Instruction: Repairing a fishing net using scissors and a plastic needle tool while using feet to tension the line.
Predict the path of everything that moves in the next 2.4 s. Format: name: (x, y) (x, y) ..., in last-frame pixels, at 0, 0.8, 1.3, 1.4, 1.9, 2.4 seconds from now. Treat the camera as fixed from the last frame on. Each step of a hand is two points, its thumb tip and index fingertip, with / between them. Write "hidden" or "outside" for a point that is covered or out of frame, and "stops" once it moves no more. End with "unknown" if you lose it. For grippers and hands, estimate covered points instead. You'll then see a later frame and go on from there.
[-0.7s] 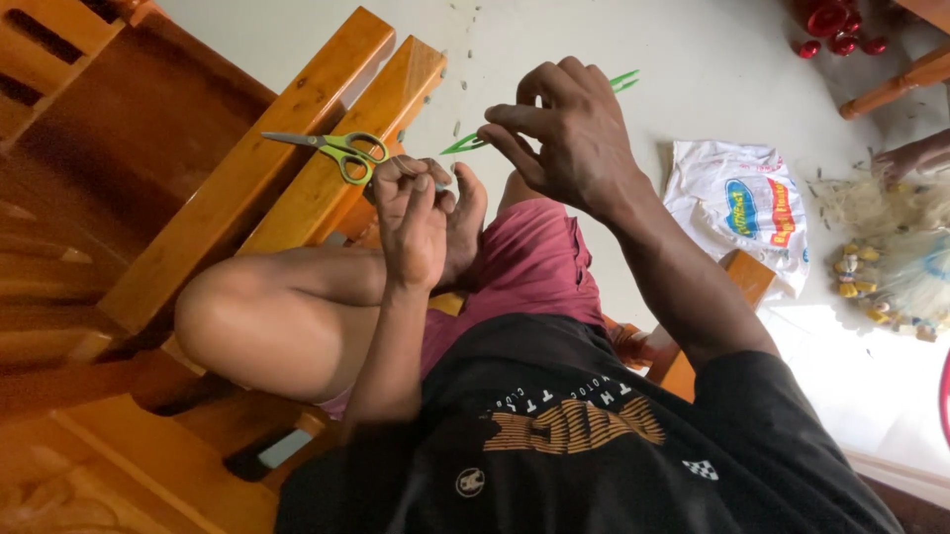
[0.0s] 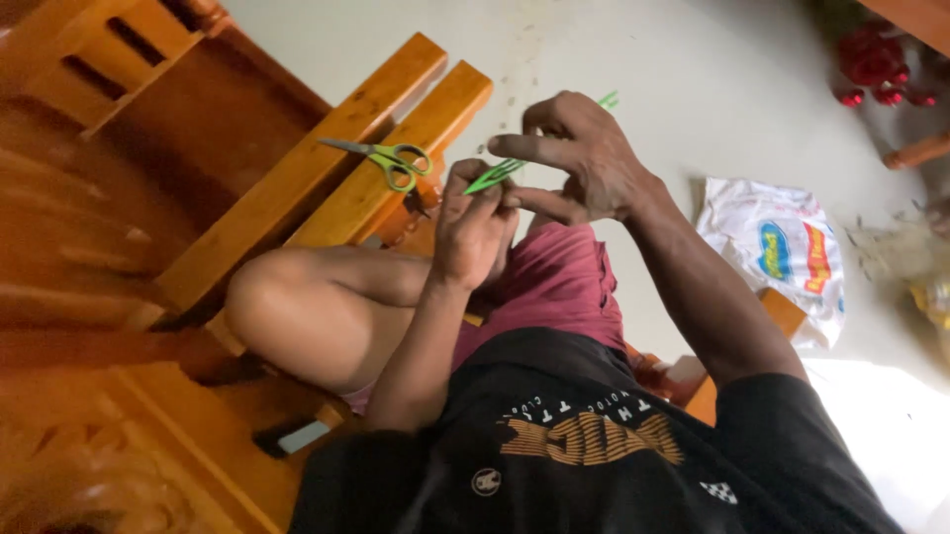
green plastic netting needle: (537, 145) (601, 202) (528, 328) (538, 325) (545, 160) (504, 164)
thin clear fishing net: hidden hidden (432, 124) (434, 125) (444, 129) (455, 130)
left hand: (498, 189)/(486, 175) (455, 163)/(449, 159) (457, 177)/(422, 161) (446, 178)/(421, 162) (406, 223)/(431, 171) (446, 185)/(451, 179)
right hand: (509, 197)/(494, 145) (543, 222)/(548, 194) (505, 342)/(482, 328) (514, 349)/(490, 324) (509, 166)/(507, 152) (502, 170)/(487, 142)

